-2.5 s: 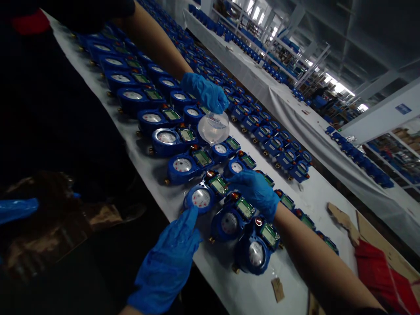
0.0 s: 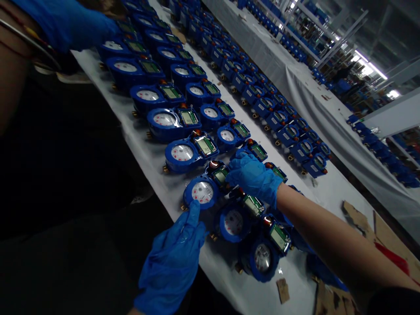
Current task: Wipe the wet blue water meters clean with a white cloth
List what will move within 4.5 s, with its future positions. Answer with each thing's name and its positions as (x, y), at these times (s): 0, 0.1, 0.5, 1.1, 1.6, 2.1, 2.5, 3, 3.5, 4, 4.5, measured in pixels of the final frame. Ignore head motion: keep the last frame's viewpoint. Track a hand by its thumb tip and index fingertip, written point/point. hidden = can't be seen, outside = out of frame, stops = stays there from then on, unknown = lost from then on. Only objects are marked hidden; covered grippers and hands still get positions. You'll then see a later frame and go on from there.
small dark cardboard scraper: (229, 178) (230, 178) (233, 180) (279, 212) outside outside outside outside outside hidden hidden
light brown cardboard scrap: (283, 290) (283, 290) (283, 290) (283, 290) (283, 290) (283, 290) (292, 274) (307, 293) (294, 295) stops
left hand: (196, 233)/(203, 213) (196, 233)/(203, 213) (196, 236)/(204, 219) (181, 266)/(196, 248) outside/(270, 301) (301, 304)/(302, 278) (317, 297)/(302, 286) outside/(344, 304) outside outside outside
right hand: (230, 184)/(228, 182) (230, 183)/(229, 183) (238, 177)/(233, 179) (292, 224)/(280, 206) outside outside outside outside outside outside outside

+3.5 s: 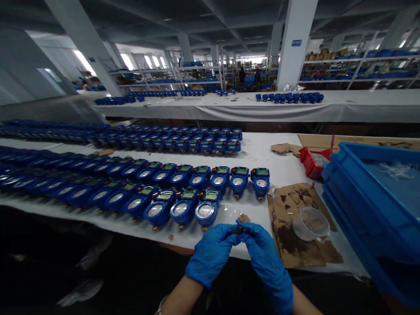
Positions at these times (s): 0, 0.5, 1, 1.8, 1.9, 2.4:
small dark cardboard scraper: (239, 231) hidden hidden (260, 219) (257, 218) (193, 215)
left hand: (236, 233)/(240, 230) (221, 263)/(222, 265) (222, 266)/(222, 270) (250, 219)/(251, 210) (239, 230)/(245, 226) (130, 263)/(141, 249)
right hand: (246, 236)/(241, 227) (230, 260)/(225, 261) (234, 238)/(235, 252) (259, 215)/(260, 214) (255, 220)/(260, 221) (191, 214)/(198, 215)

